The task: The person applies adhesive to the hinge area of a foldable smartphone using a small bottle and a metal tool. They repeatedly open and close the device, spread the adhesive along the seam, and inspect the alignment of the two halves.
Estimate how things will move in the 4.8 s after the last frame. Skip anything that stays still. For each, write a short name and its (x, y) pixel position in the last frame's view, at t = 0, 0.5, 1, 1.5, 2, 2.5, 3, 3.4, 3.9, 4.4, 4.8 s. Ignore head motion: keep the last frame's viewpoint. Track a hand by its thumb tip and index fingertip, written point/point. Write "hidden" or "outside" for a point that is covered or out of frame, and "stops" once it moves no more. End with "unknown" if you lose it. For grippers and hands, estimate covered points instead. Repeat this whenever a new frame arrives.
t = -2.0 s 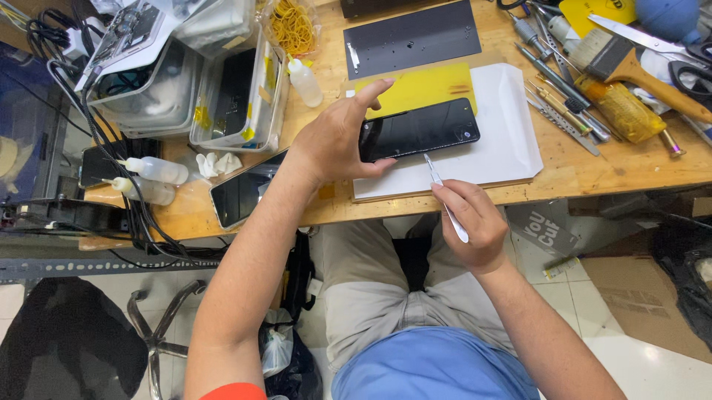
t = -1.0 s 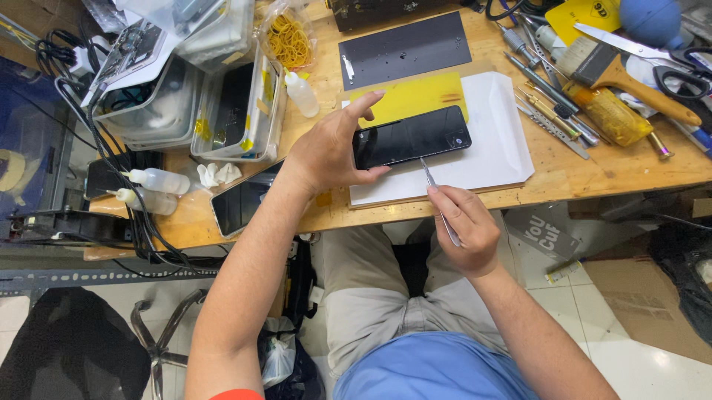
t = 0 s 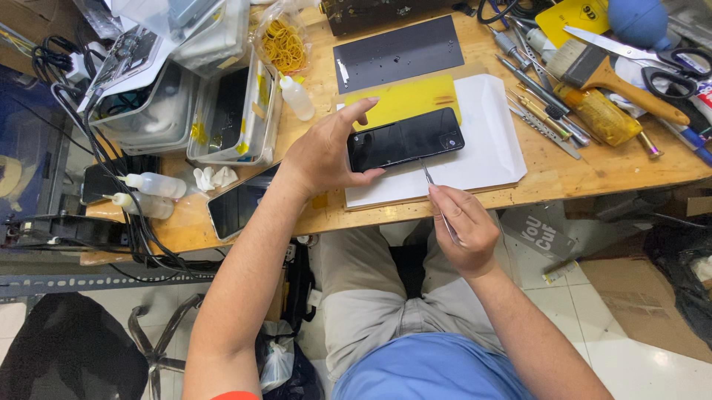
flat silver scalpel: (442, 204) (446, 203) (447, 202) (461, 200) (461, 204) (459, 202) (458, 203) (461, 195) (465, 193) (492, 179) (528, 137)
left hand: (377, 174)/(372, 100) (377, 173)/(373, 102) (377, 173)/(374, 103) (376, 173)/(373, 104) (374, 173)/(373, 104) (376, 174)/(373, 103) (374, 176)/(370, 109) (373, 176)/(368, 112) (374, 176)/(370, 111) (372, 175)/(372, 116) (419, 171)/(407, 149)
right hand: (434, 196)/(428, 190) (443, 199)/(433, 191) (439, 197)/(433, 190) (455, 197)/(445, 189) (450, 191)/(445, 187) (454, 199)/(444, 191) (449, 195)/(445, 189) (453, 197)/(448, 189) (456, 193)/(452, 186) (483, 178)/(478, 173) (548, 136)/(519, 121)

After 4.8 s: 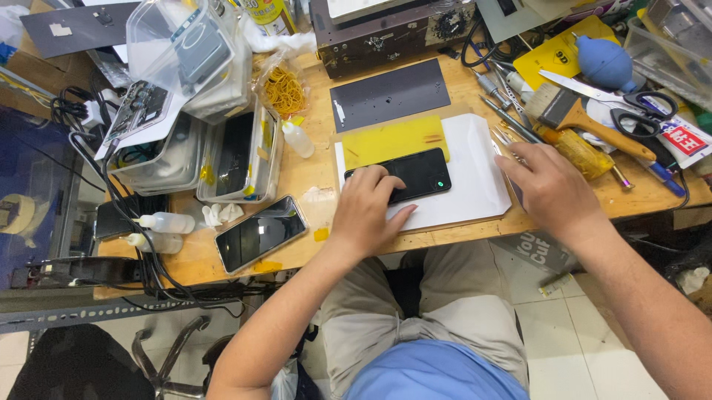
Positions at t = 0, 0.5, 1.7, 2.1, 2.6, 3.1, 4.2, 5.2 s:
black foldable smartphone: (397, 179) (395, 179) (397, 179) (396, 179) (398, 181) (393, 186) (409, 217) (405, 172)
left hand: (412, 206)/(400, 187) (415, 200)/(410, 198) (426, 196)/(421, 193) (426, 197)/(422, 193) (408, 175)/(411, 140) (415, 182)/(435, 163) (379, 252)/(381, 261) (374, 189)/(355, 181)
right hand: (528, 172)/(502, 159) (441, 195)/(438, 189) (447, 190)/(446, 187) (448, 191)/(447, 186) (444, 180)/(448, 175) (437, 186)/(443, 174) (415, 226)/(452, 129) (445, 148)/(437, 122)

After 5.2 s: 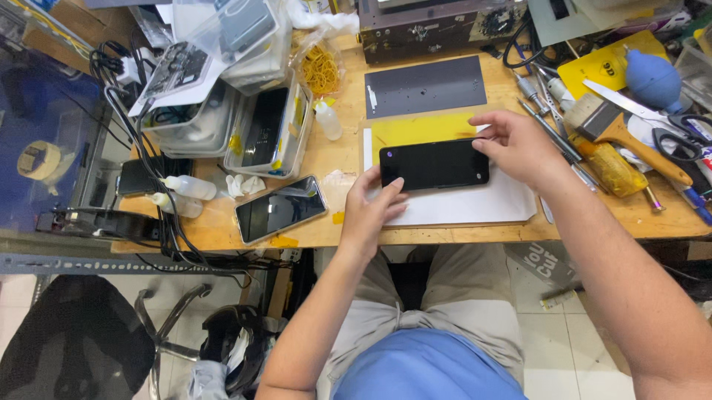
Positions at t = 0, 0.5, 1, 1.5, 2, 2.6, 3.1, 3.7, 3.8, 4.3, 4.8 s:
left hand: (404, 177)/(383, 168) (403, 195)/(405, 169) (402, 195)/(402, 176) (389, 195)/(394, 178) (345, 165)/(341, 146) (371, 169)/(370, 154) (399, 153)/(407, 149) (398, 152)/(401, 155) (398, 153)/(403, 155) (385, 157)/(399, 154) (428, 147)/(437, 133)
right hand: (478, 146)/(473, 118) (451, 179)/(452, 160) (432, 188)/(436, 186) (413, 194)/(411, 188) (407, 192)/(407, 188) (469, 147)/(478, 135) (435, 153)/(435, 143) (430, 142)/(442, 152) (426, 144)/(439, 152) (424, 146)/(438, 151) (513, 147)/(513, 143)

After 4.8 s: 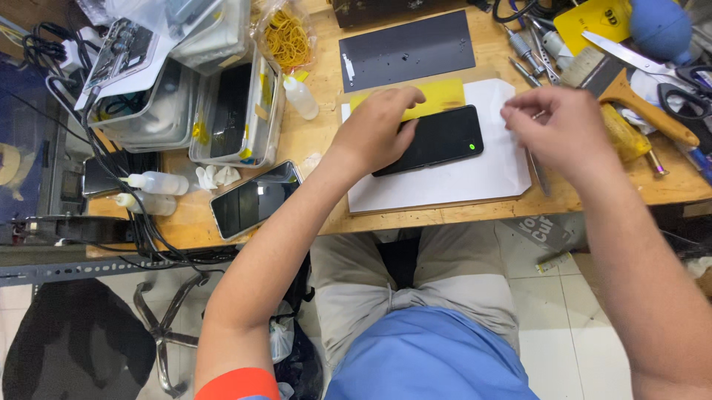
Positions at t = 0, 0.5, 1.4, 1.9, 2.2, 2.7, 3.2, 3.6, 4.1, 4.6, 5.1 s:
black foldable smartphone: (425, 141) (425, 139) (427, 140) (424, 139) (423, 140) (426, 138) (426, 140) (424, 139) (414, 121) (408, 142) (407, 143)
left hand: (412, 121)/(420, 104) (433, 118)/(463, 91) (418, 125)/(388, 105) (372, 141)/(358, 116) (358, 127)/(345, 95) (387, 186)/(383, 140) (384, 176)/(385, 137) (381, 174)/(378, 120) (384, 173)/(355, 105) (449, 186)/(375, 127) (330, 200)/(319, 195)
right hand: (504, 114)/(505, 110) (493, 139)/(497, 130) (411, 164)/(409, 150) (371, 193)/(379, 163) (383, 204)/(385, 173) (473, 165)/(480, 150) (471, 167)/(477, 153) (482, 151)/(484, 141) (468, 117)/(476, 104) (420, 92)/(416, 85) (393, 85)/(387, 66)

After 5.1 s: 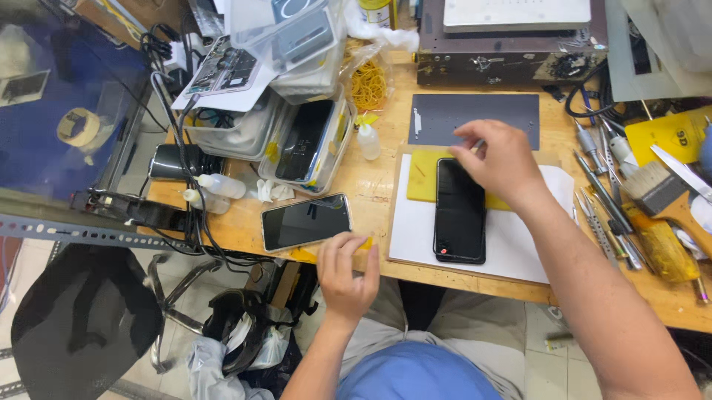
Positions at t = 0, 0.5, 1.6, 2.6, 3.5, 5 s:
black foldable smartphone: (459, 210) (459, 210) (459, 210) (461, 205) (461, 206) (471, 202)
translucent squeeze bottle with yellowish cap: (208, 201) (208, 201) (515, 193) (526, 191) (523, 191) (573, 121)
left hand: (375, 246)/(367, 239) (184, 231)/(163, 228) (503, 160)/(503, 157) (464, 197)/(463, 151) (464, 196)/(463, 152) (470, 203)/(487, 147)
right hand: (456, 150)/(455, 133) (377, 146)/(377, 124) (492, 197)/(509, 164) (506, 187)/(530, 171) (505, 189)/(526, 173) (497, 175)/(523, 158)

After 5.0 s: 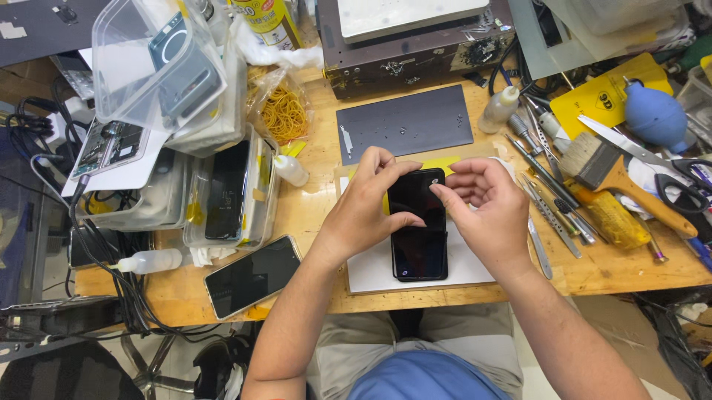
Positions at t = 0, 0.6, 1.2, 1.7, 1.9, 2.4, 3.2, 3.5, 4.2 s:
thin metal pick with gold end: hidden hidden hidden hidden hidden (548, 210) (520, 149) (498, 160) (483, 191)
left hand: (418, 224)/(419, 164) (419, 223)/(421, 166) (420, 222)/(420, 167) (418, 221)/(419, 164) (415, 215)/(411, 164) stops
right hand: (437, 189)/(458, 166) (446, 181)/(443, 174) (451, 181)/(447, 175) (458, 189)/(460, 170) (537, 204)/(550, 188) (579, 221)/(575, 221) (487, 150)/(490, 147) (474, 162)/(474, 158) (455, 176)/(453, 172)

